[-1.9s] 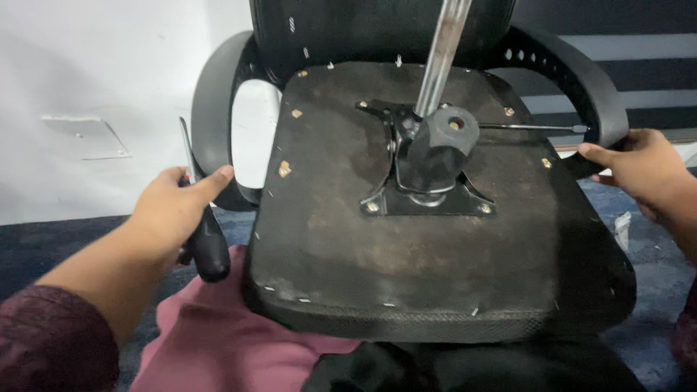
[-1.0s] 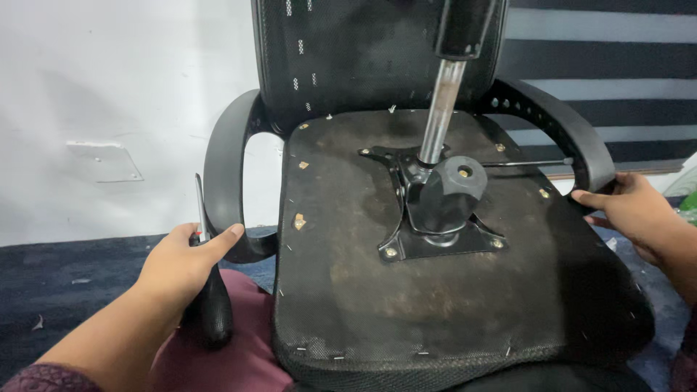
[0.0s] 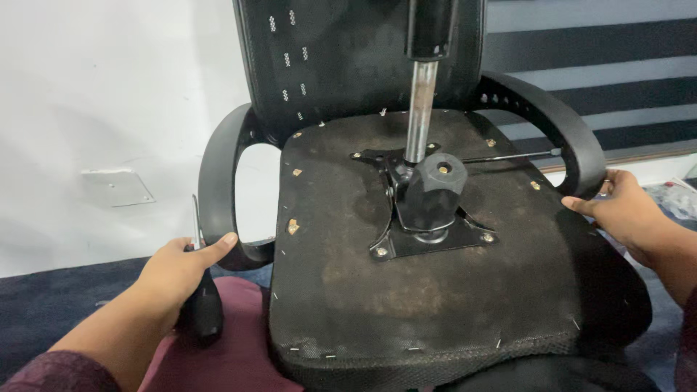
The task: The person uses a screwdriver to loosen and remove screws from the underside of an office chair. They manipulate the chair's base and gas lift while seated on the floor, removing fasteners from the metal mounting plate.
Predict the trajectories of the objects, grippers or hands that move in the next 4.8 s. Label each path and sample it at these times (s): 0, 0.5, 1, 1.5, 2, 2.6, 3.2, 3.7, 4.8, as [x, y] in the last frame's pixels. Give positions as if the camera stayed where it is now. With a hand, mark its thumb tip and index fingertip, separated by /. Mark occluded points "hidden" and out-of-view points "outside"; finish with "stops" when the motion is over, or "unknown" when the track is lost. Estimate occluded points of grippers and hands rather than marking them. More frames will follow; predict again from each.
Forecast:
black office chair: [419, 187] [425, 195] [419, 194] [413, 190] [405, 190] [404, 187] [412, 177] stops
black-handled screwdriver: [203, 285] [200, 295] [269, 355] [248, 351] [212, 340] [209, 363] [315, 307] [422, 275] [543, 89]
red and black screwdriver: hidden hidden [242, 325] [257, 305] [222, 299] [221, 310] [305, 275] [366, 260] [413, 271]
left hand: [231, 236]/[210, 252] [234, 243]/[214, 253] [267, 312]/[263, 324] [278, 310]/[262, 320] [244, 313]/[239, 314] [245, 328]/[229, 326] [334, 262]/[330, 291] [383, 225]/[369, 263] [451, 185]/[429, 160]
right hand: [566, 201]/[586, 184] [570, 208]/[582, 198] [575, 216]/[583, 244] [575, 222]/[573, 257] [577, 233]/[582, 269] [583, 248]/[591, 265] [473, 278]/[484, 285] [480, 304]/[475, 285] [565, 83]/[564, 94]

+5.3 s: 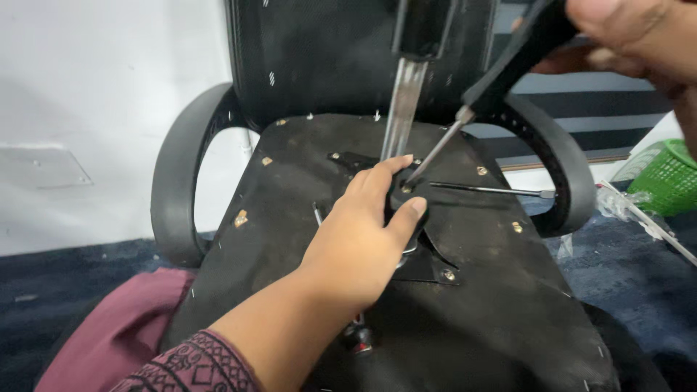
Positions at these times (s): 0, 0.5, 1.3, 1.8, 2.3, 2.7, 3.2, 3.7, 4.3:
black-handled screwdriver: [485, 96] [536, 94] [520, 77] [518, 74] [518, 73] [517, 72] [525, 76] [514, 78] [540, 113]
left hand: [420, 203]/[406, 160] [428, 186]/[403, 162] [427, 176]/[400, 171] [433, 181]/[399, 170] [426, 173]/[397, 165] [427, 174]/[399, 165] [425, 175]/[397, 167] [423, 176]/[397, 167] [434, 195]/[403, 170]
right hand: [551, 28]/[529, 45] outside outside outside outside outside outside outside [626, 52]/outside

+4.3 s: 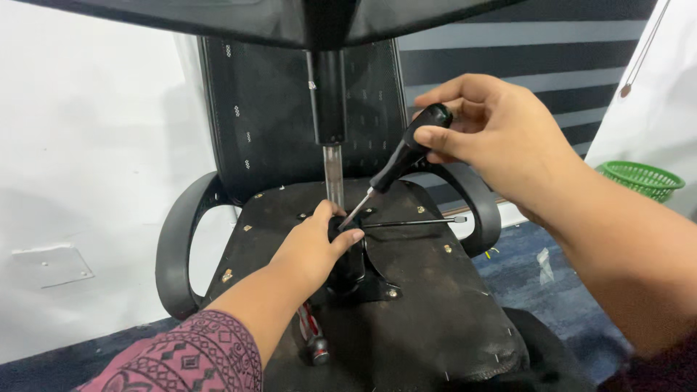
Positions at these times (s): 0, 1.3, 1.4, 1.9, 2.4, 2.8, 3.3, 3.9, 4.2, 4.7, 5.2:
black-handled screwdriver: [390, 172] [384, 178] [388, 179] [383, 183] [393, 181] [389, 183] [400, 176] [397, 179] [395, 178] [439, 161] [428, 223]
left hand: [360, 233]/[340, 218] [355, 235]/[348, 224] [354, 236]/[347, 223] [357, 235]/[348, 220] [357, 237]/[348, 223] [357, 238]/[348, 224] [358, 236]/[349, 222] [357, 238]/[348, 225] [357, 239]/[348, 222] [358, 241]/[349, 222] [357, 283]/[351, 217]
right hand: [418, 136]/[412, 105] [413, 154]/[412, 124] [413, 149]/[403, 118] [414, 155]/[427, 122] [417, 154]/[429, 124] [410, 160]/[425, 131] [423, 145]/[422, 108] [429, 152]/[427, 115] [420, 153]/[426, 115] [476, 105]/[476, 82] [437, 171]/[436, 142]

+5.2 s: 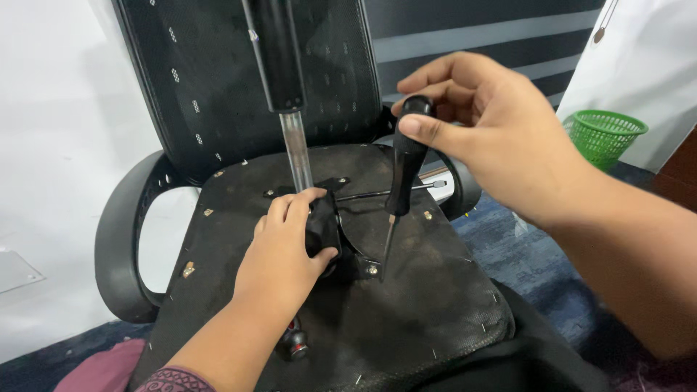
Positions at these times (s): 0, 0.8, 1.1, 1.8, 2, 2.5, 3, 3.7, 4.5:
black-handled screwdriver: [401, 187] [396, 208] [400, 218] [405, 197] [400, 202] [384, 200] [323, 205] [258, 201] [256, 210]
left hand: [334, 258]/[322, 188] [310, 278]/[276, 236] [306, 282]/[274, 250] [316, 295]/[263, 259] [316, 297]/[260, 279] [291, 297]/[263, 274] [230, 307]/[247, 288] [227, 307]/[219, 285] [236, 307]/[222, 265]
right hand: [406, 126]/[403, 92] [398, 173]/[391, 140] [388, 189]/[412, 155] [407, 161]/[407, 129] [400, 172]/[399, 136] [382, 183]/[384, 127] [333, 191]/[338, 120] [275, 187]/[281, 117] [268, 187]/[267, 123]

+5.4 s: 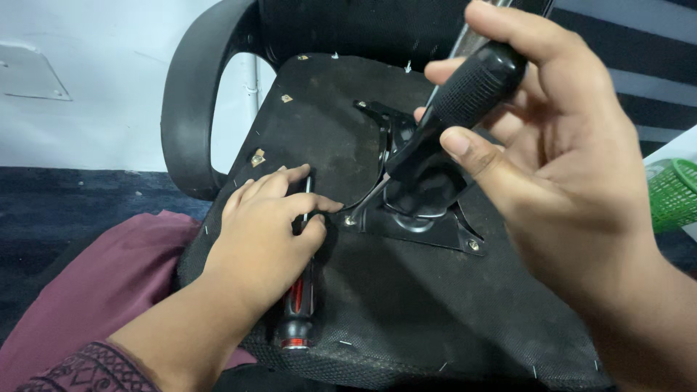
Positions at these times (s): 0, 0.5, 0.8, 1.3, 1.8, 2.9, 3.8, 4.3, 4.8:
black-handled screwdriver: [427, 142] [421, 146] [410, 145] [401, 135] [422, 141] [416, 136] [428, 146] [418, 143] [415, 145]
left hand: [317, 219]/[335, 205] [320, 222]/[335, 205] [320, 221]/[335, 204] [319, 222]/[334, 203] [320, 222]/[332, 206] [335, 213]/[348, 196] [330, 215]/[348, 200] [330, 222]/[353, 203] [329, 230]/[351, 208]
right hand: [449, 136]/[476, 22] [442, 85]/[452, 24] [437, 85]/[482, 32] [443, 87]/[469, 24] [459, 77]/[488, 44] [464, 73]/[478, 35] [497, 75]/[511, 47] [476, 76]/[495, 34] [473, 76]/[494, 36]

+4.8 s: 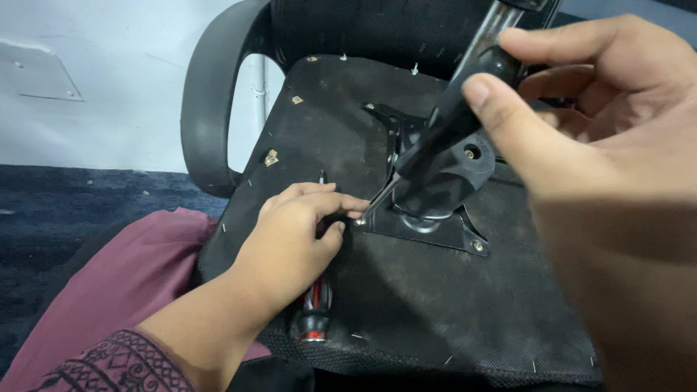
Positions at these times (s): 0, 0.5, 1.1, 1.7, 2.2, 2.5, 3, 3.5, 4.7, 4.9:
black-handled screwdriver: [428, 147] [437, 148] [432, 150] [431, 154] [443, 156] [444, 157] [452, 153] [461, 159] [447, 151] [454, 153]
left hand: [340, 227]/[362, 207] [328, 234]/[365, 202] [329, 237]/[366, 205] [328, 237]/[363, 205] [329, 237]/[363, 208] [330, 236]/[361, 209] [330, 238]/[362, 205] [329, 237]/[359, 204] [332, 247]/[369, 206] [331, 247]/[369, 205]
right hand: [487, 81]/[508, 42] [512, 73]/[525, 20] [497, 74]/[524, 45] [495, 74]/[509, 35] [510, 88]/[542, 46] [513, 98]/[541, 49] [518, 109]/[543, 54] [535, 135]/[566, 71] [501, 107]/[532, 64] [517, 108]/[536, 58]

